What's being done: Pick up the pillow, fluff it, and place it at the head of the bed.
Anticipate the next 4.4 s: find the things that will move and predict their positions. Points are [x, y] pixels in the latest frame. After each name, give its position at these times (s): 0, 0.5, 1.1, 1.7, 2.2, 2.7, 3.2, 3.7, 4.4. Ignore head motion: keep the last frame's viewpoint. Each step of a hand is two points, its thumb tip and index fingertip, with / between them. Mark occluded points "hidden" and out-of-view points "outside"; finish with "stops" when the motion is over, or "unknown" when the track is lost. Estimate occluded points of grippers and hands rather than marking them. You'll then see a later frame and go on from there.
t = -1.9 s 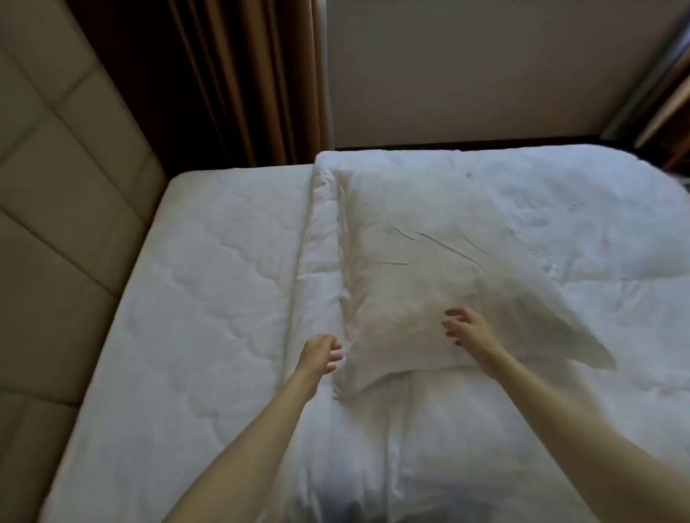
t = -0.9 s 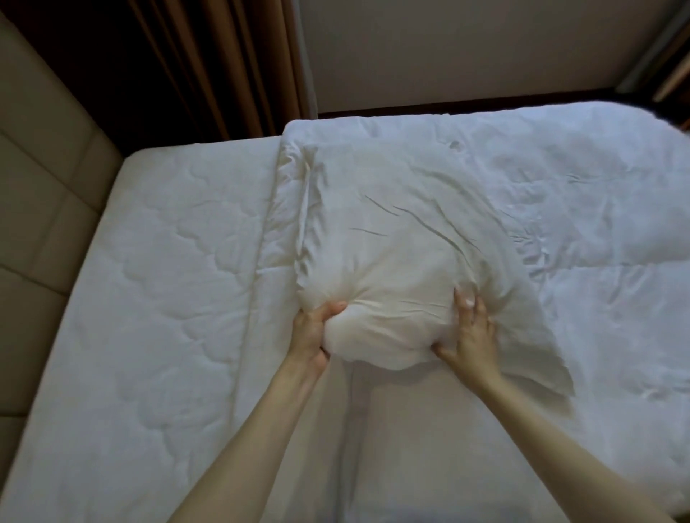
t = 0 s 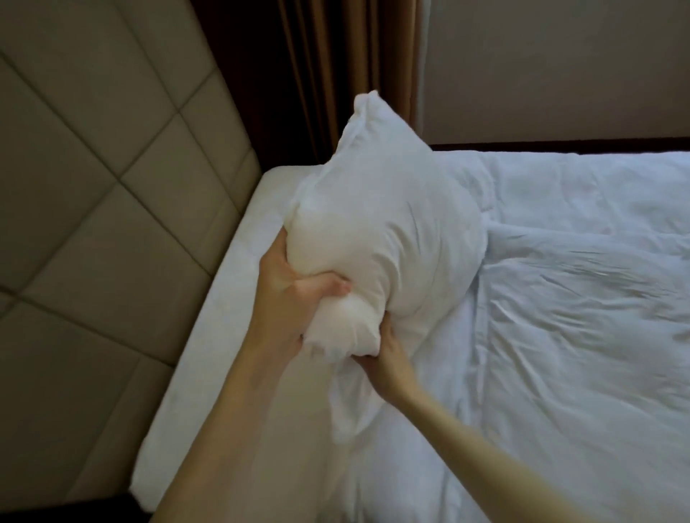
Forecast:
white pillow: [383, 237] [313, 284] [349, 286] [409, 322] [394, 295] [301, 275] [267, 190] [223, 140] [182, 166]
left hand: [348, 292]/[330, 227] [286, 379]/[283, 325] [343, 471]/[366, 407] [361, 499]/[360, 439] [330, 394]/[330, 361] [230, 312]/[230, 305] [209, 229]/[209, 218] [184, 173]/[180, 164] [162, 178]/[159, 190]
right hand: [341, 344]/[373, 305] [353, 372]/[347, 365] [346, 245]/[383, 220] [437, 280]/[489, 253] [426, 249]/[444, 249] [349, 189]/[352, 182] [305, 96]/[313, 92] [242, 64]/[248, 59] [216, 174]/[231, 173]

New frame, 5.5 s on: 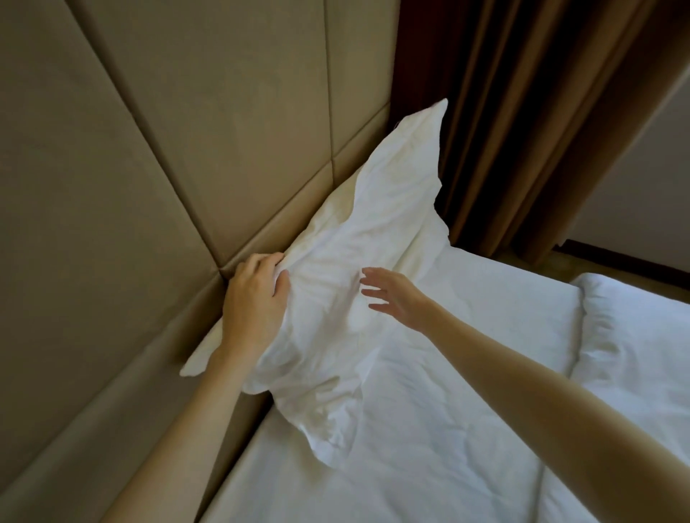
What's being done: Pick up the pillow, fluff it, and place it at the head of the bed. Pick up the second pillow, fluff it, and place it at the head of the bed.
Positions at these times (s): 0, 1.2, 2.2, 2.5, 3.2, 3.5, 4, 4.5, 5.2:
white pillow: [340, 280] [371, 290] stops
left hand: [284, 269]/[282, 256] outside outside unknown
right hand: [366, 274]/[360, 271] outside unknown

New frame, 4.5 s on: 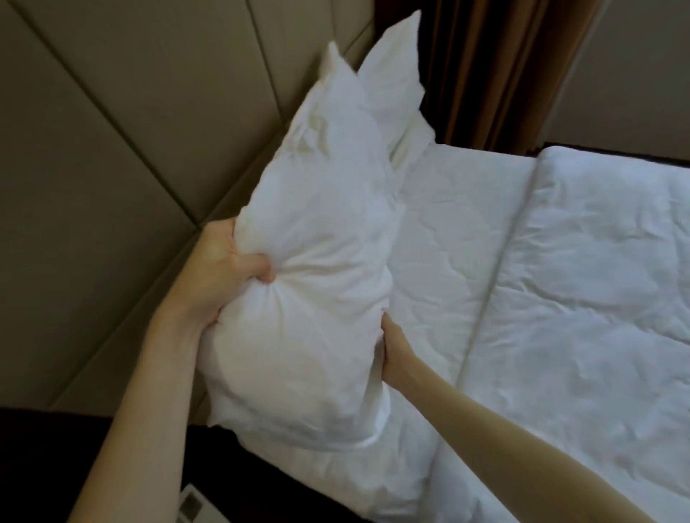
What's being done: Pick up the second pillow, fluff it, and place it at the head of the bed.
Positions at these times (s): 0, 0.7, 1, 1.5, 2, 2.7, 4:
white pillow: [313, 264] [272, 277] [257, 288] [255, 287] [265, 300] [279, 291] [456, 161]
left hand: [275, 279]/[290, 241] [218, 321]/[202, 321] [172, 326]/[173, 337] [196, 347]/[170, 356] [194, 332]/[175, 343] [249, 309]/[216, 301] [508, 5]/[505, 23]
right hand: [372, 308]/[363, 308] [313, 305]/[327, 291] [298, 248]/[315, 233] [293, 226]/[322, 207] [290, 236]/[315, 206] [332, 201]/[296, 172] [517, 254]/[515, 234]

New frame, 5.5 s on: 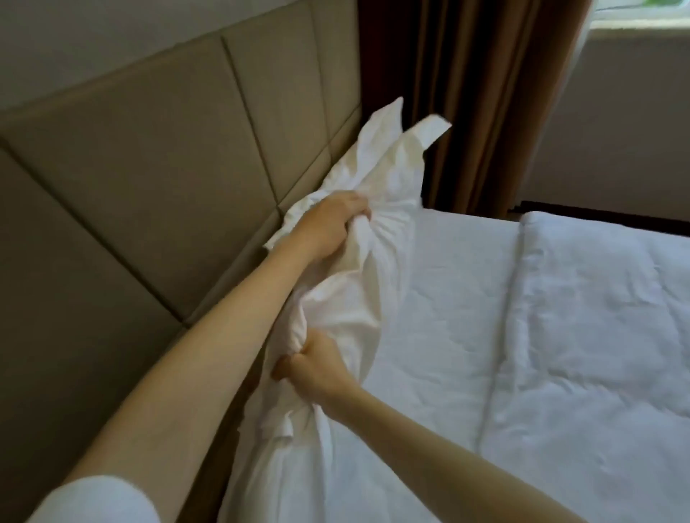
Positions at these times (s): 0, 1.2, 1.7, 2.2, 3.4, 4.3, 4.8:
white pillow: [334, 307] [259, 422] [265, 411] [272, 423] [265, 400] [312, 337] [316, 357]
left hand: [353, 219]/[370, 226] [180, 449]/[172, 460] [180, 443]/[166, 460] [186, 429]/[185, 451] [212, 419]/[207, 381] [349, 279]/[348, 246] [348, 270]/[347, 257]
right hand: [275, 373]/[273, 352] [291, 330]/[292, 296] [323, 293]/[296, 272] [338, 281]/[341, 280] [300, 263]/[318, 229] [450, 325]/[443, 323] [442, 329]/[436, 327]

